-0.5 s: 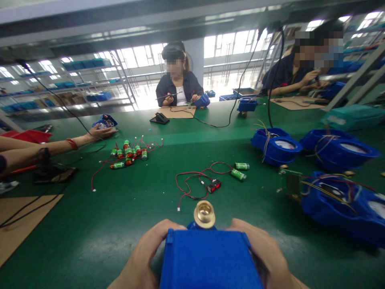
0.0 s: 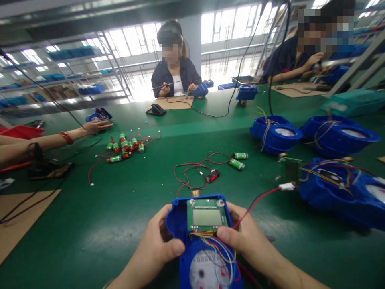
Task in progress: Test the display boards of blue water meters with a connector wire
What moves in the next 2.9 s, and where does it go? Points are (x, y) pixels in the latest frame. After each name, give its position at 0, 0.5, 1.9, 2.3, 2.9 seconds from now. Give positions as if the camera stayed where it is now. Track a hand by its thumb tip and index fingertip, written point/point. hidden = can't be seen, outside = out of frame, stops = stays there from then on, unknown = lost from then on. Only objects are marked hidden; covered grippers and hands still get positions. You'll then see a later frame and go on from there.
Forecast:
blue water meter with display board: (203, 245) (202, 241) (197, 226) (196, 223) (198, 236)
left hand: (184, 246)/(189, 210) (186, 254)/(189, 211) (180, 218)/(192, 205) (177, 226)/(185, 200) outside
right hand: (215, 232)/(199, 209) (218, 247)/(198, 206) (207, 208)/(198, 216) (204, 207)/(202, 220) (207, 208)/(201, 219)

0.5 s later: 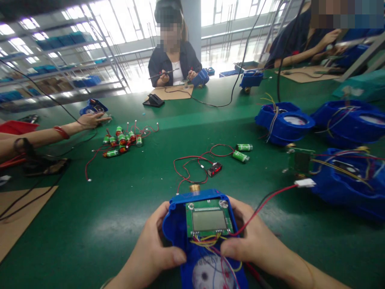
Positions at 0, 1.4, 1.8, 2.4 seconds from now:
blue water meter with display board: (203, 242) (199, 223) (197, 220) (199, 235)
left hand: (186, 260)/(189, 208) (179, 218)/(192, 201) (176, 227)/(186, 196) unknown
right hand: (222, 253)/(200, 204) (209, 205)/(199, 211) (206, 203)/(203, 215) (209, 205)/(203, 215)

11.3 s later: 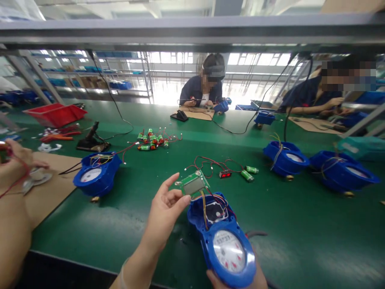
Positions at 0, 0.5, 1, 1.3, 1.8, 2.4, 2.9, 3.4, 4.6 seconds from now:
blue water meter with display board: (221, 237) (221, 236) (223, 227) (223, 223) (223, 219) (225, 219) (225, 219) (226, 220) (225, 223)
left hand: (191, 194)/(179, 175) (213, 196)/(210, 174) (215, 212)/(207, 179) (214, 213)/(206, 181) (218, 220)/(211, 184) (219, 219)/(212, 185) (218, 222)/(211, 188) (217, 221)/(209, 191) (216, 215)/(211, 191)
right hand: (210, 264)/(233, 228) (206, 266)/(235, 227) (286, 235)/(283, 227) (234, 208)/(233, 181) (231, 214)/(229, 185) (232, 215)/(228, 187) (234, 216)/(227, 190) (234, 215)/(227, 189) (229, 212)/(226, 191)

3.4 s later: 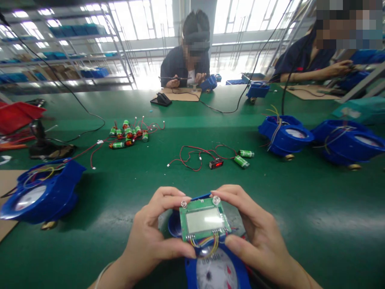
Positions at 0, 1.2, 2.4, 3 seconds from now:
left hand: (196, 260)/(188, 203) (199, 237)/(192, 199) (199, 221)/(203, 205) (200, 219)/(201, 201)
right hand: (224, 238)/(213, 196) (218, 227)/(212, 196) (217, 227)/(209, 186) (215, 224)/(207, 188)

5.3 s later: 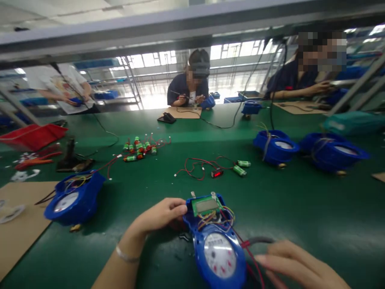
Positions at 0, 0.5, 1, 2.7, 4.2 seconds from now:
left hand: (191, 206)/(192, 215) (175, 179)/(177, 188) (173, 168)/(172, 169) (205, 173)/(205, 177) (212, 175)/(209, 181)

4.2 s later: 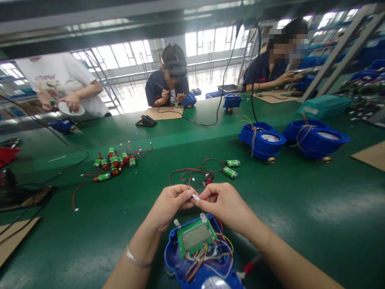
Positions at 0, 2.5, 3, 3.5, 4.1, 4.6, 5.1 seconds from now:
blue water meter with display board: (202, 258) (199, 254) (200, 269) (201, 272) stops
right hand: (193, 200)/(198, 206) (204, 220)/(208, 231) stops

